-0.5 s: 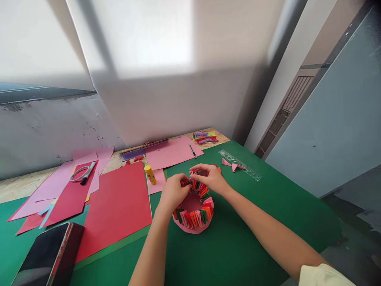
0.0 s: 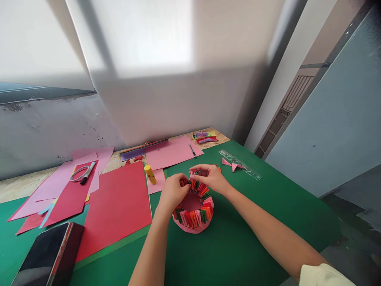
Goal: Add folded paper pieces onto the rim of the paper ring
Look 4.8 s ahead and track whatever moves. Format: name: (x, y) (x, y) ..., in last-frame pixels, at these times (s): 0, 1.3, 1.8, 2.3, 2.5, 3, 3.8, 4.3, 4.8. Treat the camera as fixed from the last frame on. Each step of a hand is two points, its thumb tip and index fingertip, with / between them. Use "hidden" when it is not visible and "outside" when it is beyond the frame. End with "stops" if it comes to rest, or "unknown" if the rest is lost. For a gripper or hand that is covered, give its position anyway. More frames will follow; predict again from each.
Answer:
left hand: (188, 185)/(190, 185) (188, 185)/(189, 185) (188, 185)/(188, 186) (188, 186)/(188, 186) (188, 185)/(189, 186) (183, 190)/(188, 185) (184, 189)/(187, 184) (184, 189)/(187, 184) (188, 180)/(189, 179)
right hand: (191, 178)/(189, 171) (191, 177)/(190, 176) (191, 176)/(193, 174) (191, 177)/(194, 175) (191, 178)/(191, 175) (189, 181)/(187, 182) (191, 184)/(186, 183) (192, 184)/(186, 183) (195, 166)/(187, 175)

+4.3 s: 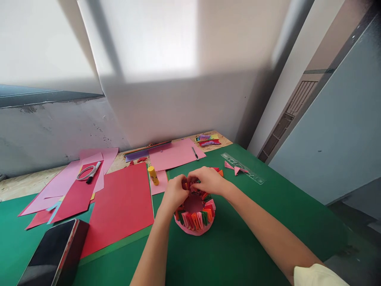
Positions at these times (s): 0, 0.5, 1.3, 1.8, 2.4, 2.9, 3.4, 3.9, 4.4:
left hand: (186, 191)/(190, 186) (191, 182)/(191, 181) (174, 186)/(182, 178) (170, 185)/(181, 177) (168, 185)/(181, 179) (164, 183)/(179, 176) (176, 187)/(185, 178) (178, 188)/(186, 178) (168, 190)/(168, 175)
right hand: (194, 185)/(188, 185) (198, 168)/(189, 177) (210, 184)/(188, 182) (211, 189)/(194, 178) (207, 188)/(193, 180) (208, 181)/(194, 176) (208, 185)/(191, 179) (207, 184)/(191, 179) (217, 178)/(201, 169)

